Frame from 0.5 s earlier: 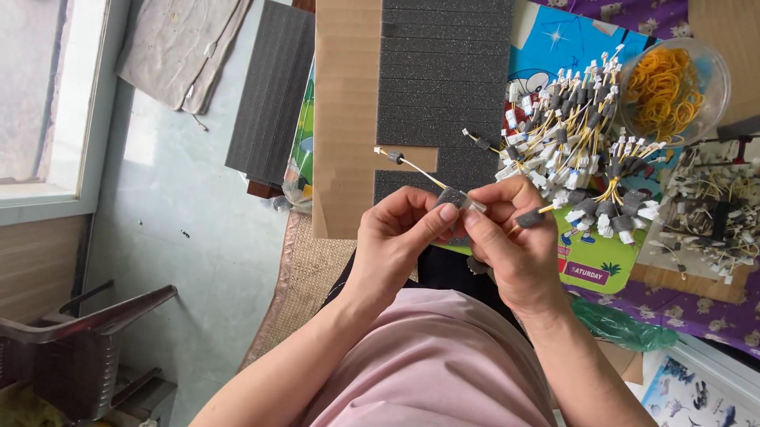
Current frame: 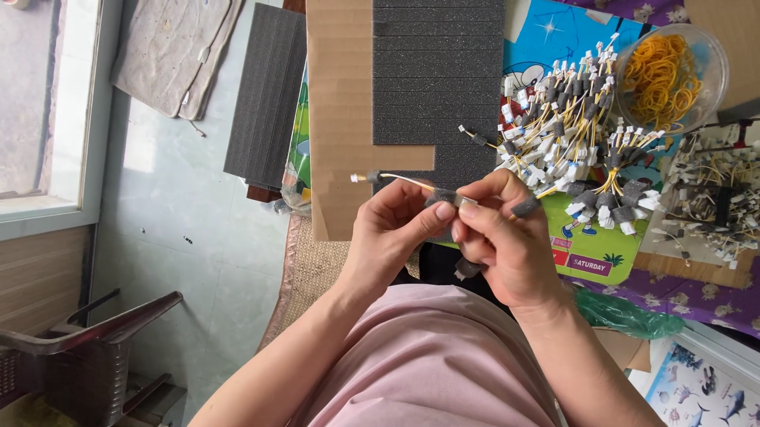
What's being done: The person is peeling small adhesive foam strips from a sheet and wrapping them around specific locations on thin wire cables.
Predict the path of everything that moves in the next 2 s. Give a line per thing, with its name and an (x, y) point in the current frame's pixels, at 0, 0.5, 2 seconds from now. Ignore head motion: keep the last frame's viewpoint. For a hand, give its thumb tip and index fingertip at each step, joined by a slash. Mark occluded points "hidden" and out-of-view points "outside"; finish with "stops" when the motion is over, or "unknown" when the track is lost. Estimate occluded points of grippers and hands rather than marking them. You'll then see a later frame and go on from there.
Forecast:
thin wire cable with foam wraps and white connectors: (445, 197) (479, 248) (518, 212)
small gray foam strip: (406, 187) (461, 219) (513, 211)
left hand: (441, 209)/(440, 199) (446, 203)/(463, 195) (509, 215)/(513, 202)
right hand: (472, 208)/(471, 202) (511, 247)/(502, 242) (531, 216)/(534, 216)

